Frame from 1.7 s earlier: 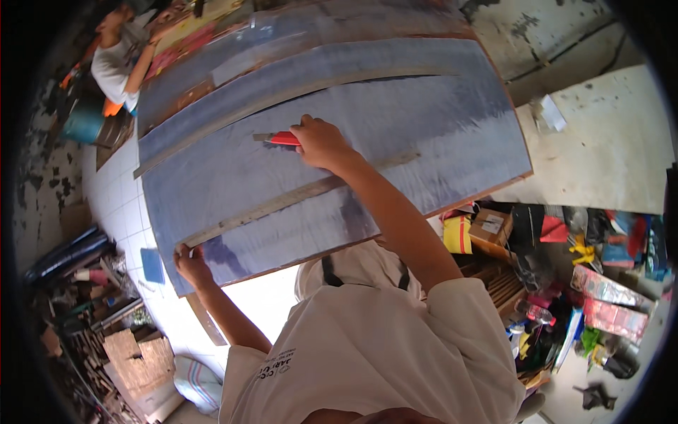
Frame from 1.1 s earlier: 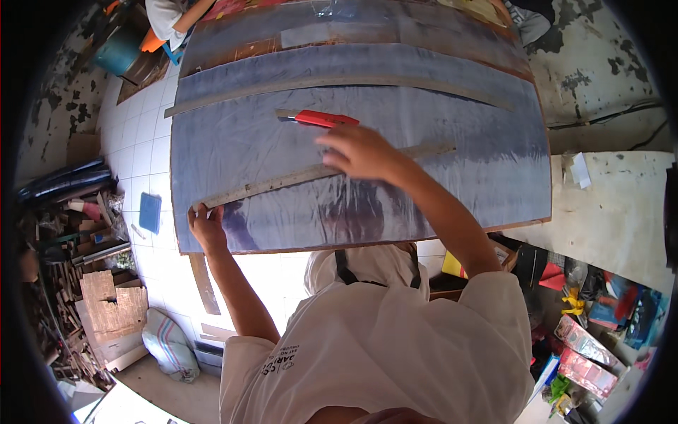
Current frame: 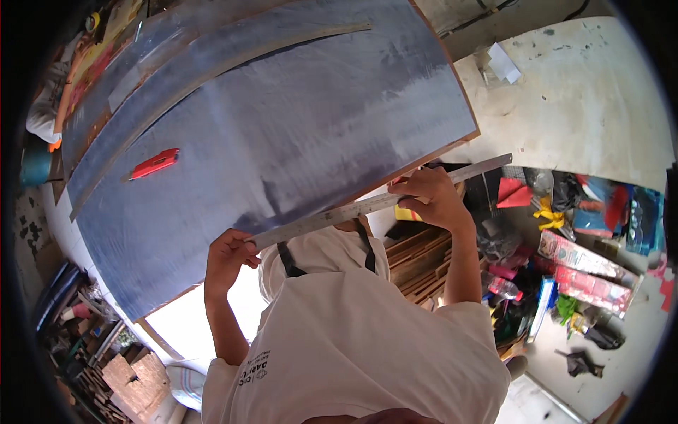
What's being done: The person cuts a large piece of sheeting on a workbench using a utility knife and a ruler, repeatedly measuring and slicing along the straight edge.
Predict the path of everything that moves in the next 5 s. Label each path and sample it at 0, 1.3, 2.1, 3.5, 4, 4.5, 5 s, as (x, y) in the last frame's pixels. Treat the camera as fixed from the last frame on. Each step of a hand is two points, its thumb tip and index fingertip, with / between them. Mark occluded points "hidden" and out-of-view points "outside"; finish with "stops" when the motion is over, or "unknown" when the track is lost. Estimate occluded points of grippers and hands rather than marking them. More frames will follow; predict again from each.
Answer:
shorter steel ruler: (366, 206) (428, 167) (383, 158) (377, 160) (388, 153) (385, 154) (374, 158)
left hand: (248, 241)/(248, 236) (377, 214)/(371, 194) (326, 200)/(310, 184) (366, 175)/(375, 161) stops
right hand: (401, 207)/(393, 191) (476, 118)/(472, 117) (458, 138)/(459, 129) (468, 133)/(466, 124) stops

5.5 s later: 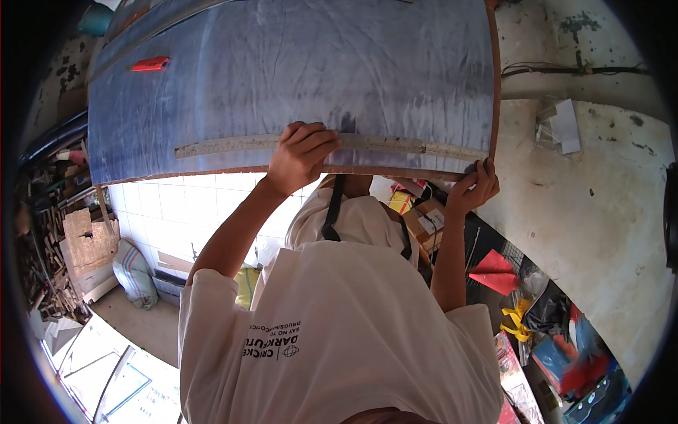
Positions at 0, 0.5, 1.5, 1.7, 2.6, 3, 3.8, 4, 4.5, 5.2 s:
shorter steel ruler: (341, 141) (342, 140) (339, 137) (339, 138) (326, 163) (163, 101) (183, 146) (188, 187) (198, 218) (191, 218)
left hand: (323, 151)/(336, 143) (323, 150)/(337, 142) (325, 147)/(336, 143) (327, 148)/(336, 144) (298, 178)/(318, 162) (162, 125)/(183, 116) (186, 168)/(192, 160) (158, 177)/(162, 171) (144, 203)/(150, 198) (145, 201)/(148, 196)
right hand: (478, 174)/(479, 162) (478, 173)/(478, 161) (478, 172)/(480, 159) (478, 172)/(479, 160) (486, 184)/(503, 180) (401, 189)/(401, 178) (275, 228)/(276, 217) (287, 242)/(286, 230) (258, 246)/(261, 236) (252, 251)/(259, 240)

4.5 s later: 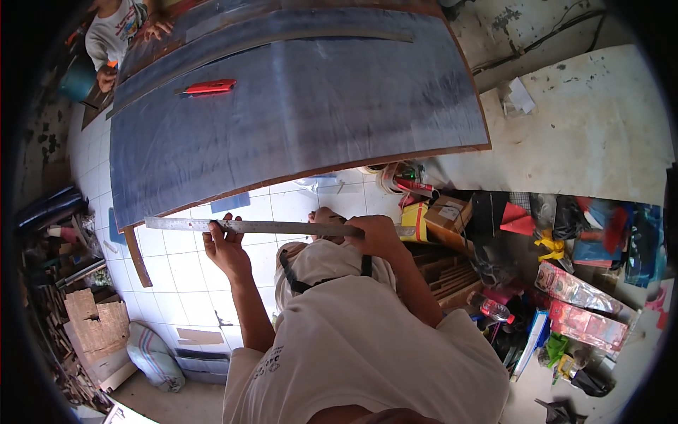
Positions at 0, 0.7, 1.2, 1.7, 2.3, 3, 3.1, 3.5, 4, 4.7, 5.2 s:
shorter steel ruler: (284, 227) (273, 230) (317, 161) (404, 146) stops
left hand: (212, 225)/(216, 221) (211, 224)/(212, 220) (312, 153)/(311, 149) (399, 140)/(391, 104) (398, 148)/(395, 110) stops
right hand: (349, 239)/(350, 229) (343, 247)/(347, 235) (361, 237)/(366, 208) (405, 211)/(415, 189) stops

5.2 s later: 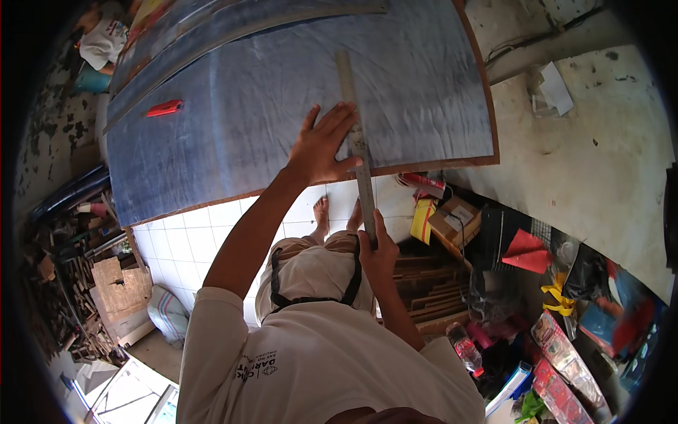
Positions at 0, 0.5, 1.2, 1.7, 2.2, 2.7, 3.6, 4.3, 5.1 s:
red utility knife: (163, 108) (163, 108) (154, 116) (425, 212) (381, 253) (378, 255) (375, 259) (383, 249) (371, 147)
shorter steel ruler: (361, 159) (361, 161) (359, 141) (364, 163) stops
right hand: (361, 233)/(377, 209) (316, 159)/(318, 137) (168, 118)/(170, 112) (407, 211)/(408, 205) (369, 251)/(378, 227) (369, 248)/(375, 225) (367, 251)/(375, 226) (375, 245)/(382, 223) (376, 181)/(375, 140)

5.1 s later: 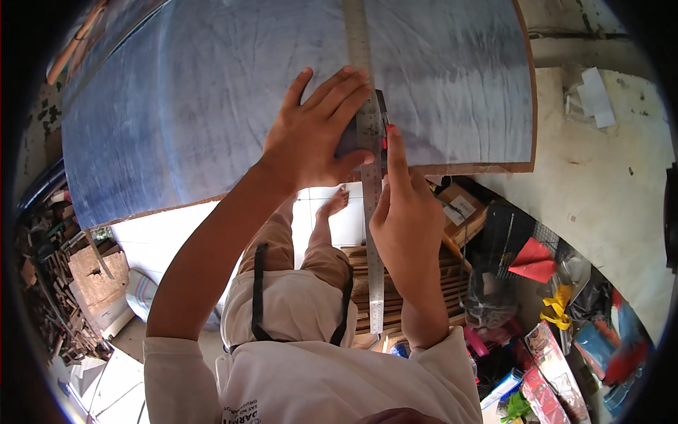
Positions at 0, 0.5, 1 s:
red utility knife: (388, 138) (386, 162) (391, 192)
right hand: (391, 186)/(397, 130) (388, 219)/(393, 158) (391, 239)/(393, 187)

